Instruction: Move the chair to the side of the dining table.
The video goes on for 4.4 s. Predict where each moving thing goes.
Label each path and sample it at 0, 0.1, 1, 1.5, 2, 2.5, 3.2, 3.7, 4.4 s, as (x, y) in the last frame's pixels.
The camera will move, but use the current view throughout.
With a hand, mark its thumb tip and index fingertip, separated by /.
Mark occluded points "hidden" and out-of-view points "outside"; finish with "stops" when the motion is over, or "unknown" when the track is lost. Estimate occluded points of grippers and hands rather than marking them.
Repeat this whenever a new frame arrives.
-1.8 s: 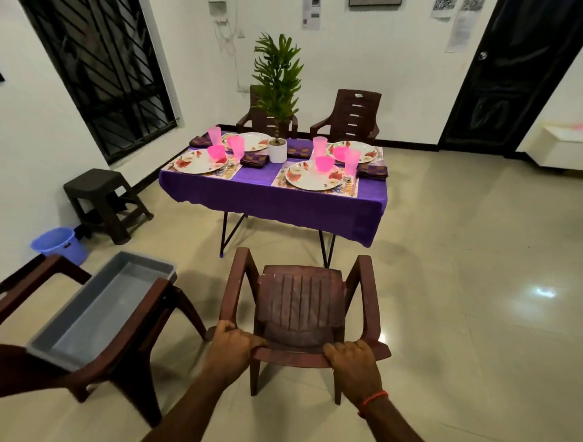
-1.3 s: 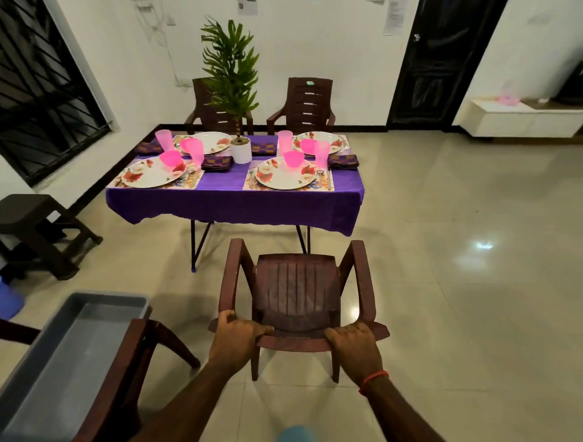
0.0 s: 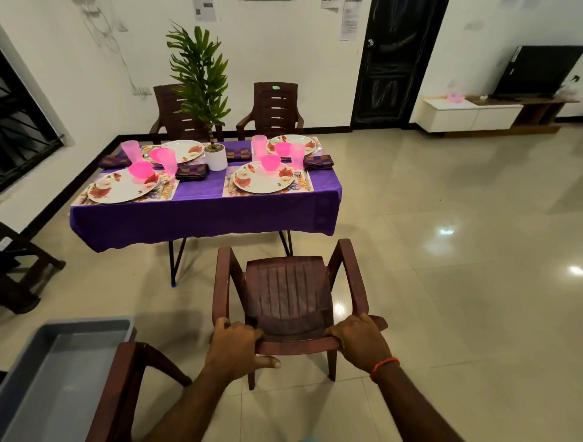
brown plastic armchair: (290, 305) (289, 305) (299, 237) stops
left hand: (283, 365)/(263, 341) (285, 358)/(267, 336) (402, 283)/(381, 261) (438, 263)/(418, 247) (446, 212)/(430, 203) (440, 180)/(426, 174) (433, 143)/(419, 139) (417, 124)/(405, 119) (394, 110)/(379, 108)
right hand: (327, 351)/(327, 338) (322, 360)/(323, 330) (412, 288)/(415, 263) (450, 267)/(451, 247) (457, 219)/(457, 211) (451, 185)/(450, 180) (438, 148)/(436, 140) (423, 125)/(422, 117) (397, 109)/(391, 103)

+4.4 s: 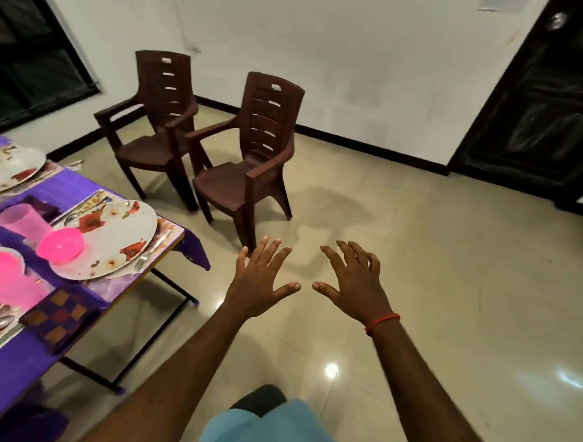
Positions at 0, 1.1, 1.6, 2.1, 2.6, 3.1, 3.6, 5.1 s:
steel fork: (128, 271) (128, 271) (128, 271) (128, 271) (128, 271) (128, 271) (128, 271) (152, 251)
left hand: (299, 282)/(287, 247) (246, 164)/(231, 157) (210, 155)/(192, 152) (151, 163)/(130, 171) (109, 191)/(82, 203) (85, 215)/(66, 241) (125, 253)/(130, 265) (142, 252)/(140, 262)
right hand: (314, 283)/(325, 248) (255, 156)/(249, 144) (209, 144)/(197, 135) (145, 158)/(127, 151) (98, 182)/(74, 181) (72, 206)/(55, 214) (94, 212)/(77, 224) (75, 208)/(64, 212)

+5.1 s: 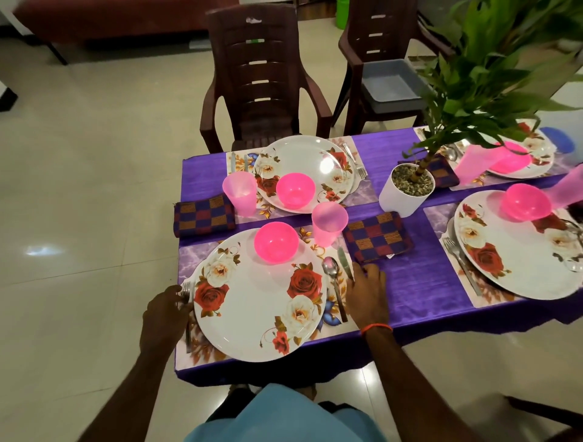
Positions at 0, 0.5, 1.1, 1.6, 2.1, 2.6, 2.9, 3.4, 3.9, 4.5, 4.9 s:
left hand: (191, 303)/(184, 294) (194, 307)/(178, 279) (197, 285)/(181, 260) (211, 268)/(214, 240) (202, 326)/(217, 287) outside/(157, 387) outside outside unknown
right hand: (350, 282)/(354, 270) (350, 289)/(353, 273) (350, 298)/(352, 279) (314, 297)/(336, 282) (272, 380)/(301, 364) outside outside outside unknown

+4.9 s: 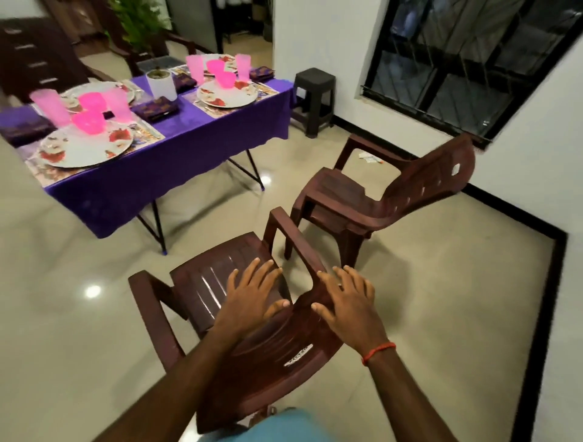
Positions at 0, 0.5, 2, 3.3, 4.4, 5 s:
brown plastic armchair: (251, 324) (251, 324) (215, 253) (262, 196) stops
left hand: (288, 298)/(278, 268) (293, 338)/(257, 312) (232, 281)/(219, 287) (256, 236)/(228, 233) (445, 180)/(421, 162) (498, 144)/(477, 133)
right hand: (314, 302)/(321, 273) (328, 340)/(312, 311) (277, 234)/(270, 237) (280, 219)/(270, 204) (454, 186)/(452, 166) (505, 152)/(502, 140)

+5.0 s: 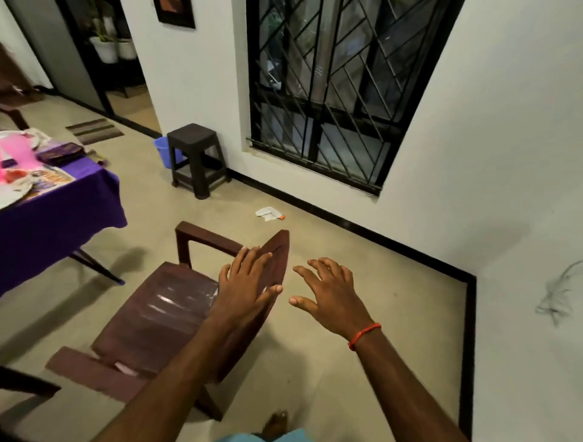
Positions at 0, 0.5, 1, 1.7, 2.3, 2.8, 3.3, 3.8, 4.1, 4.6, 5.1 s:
left hand: (281, 283)/(269, 252) (319, 227)/(306, 210) (326, 184)/(310, 173) (270, 151)/(253, 146) (227, 147)/(208, 145) (192, 131)/(171, 134) (131, 127)/(106, 134) (83, 134)/(54, 142) (39, 138)/(8, 145) outside outside
right hand: (291, 296)/(296, 266) (329, 223)/(327, 213) (337, 177)/(330, 174) (275, 139)/(264, 142) (224, 139)/(214, 140) (192, 121)/(179, 131) (135, 116)/(122, 128) (85, 119)/(69, 133) (44, 136)/(25, 136) (16, 156)/outside (20, 182)/(12, 180)

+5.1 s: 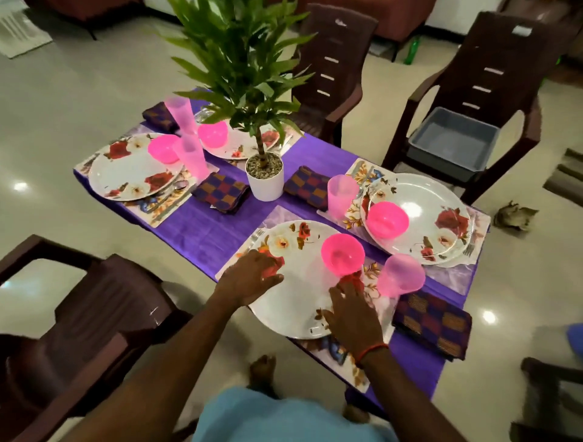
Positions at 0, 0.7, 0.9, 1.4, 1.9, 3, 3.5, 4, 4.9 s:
left hand: (288, 275)/(280, 263) (253, 263)/(247, 256) (253, 261)/(249, 255) (245, 256)/(241, 253) (247, 257)/(243, 256) (247, 252)/(241, 250) (245, 255)/(237, 255) (262, 250)/(261, 230) (298, 299)/(283, 269)
right hand: (330, 316)/(335, 298) (338, 327)/(340, 306) (334, 325)/(339, 305) (356, 333)/(368, 323) (359, 332)/(371, 327) (366, 346)/(378, 340) (367, 344)/(376, 343) (361, 329)/(373, 322) (331, 325)/(330, 296)

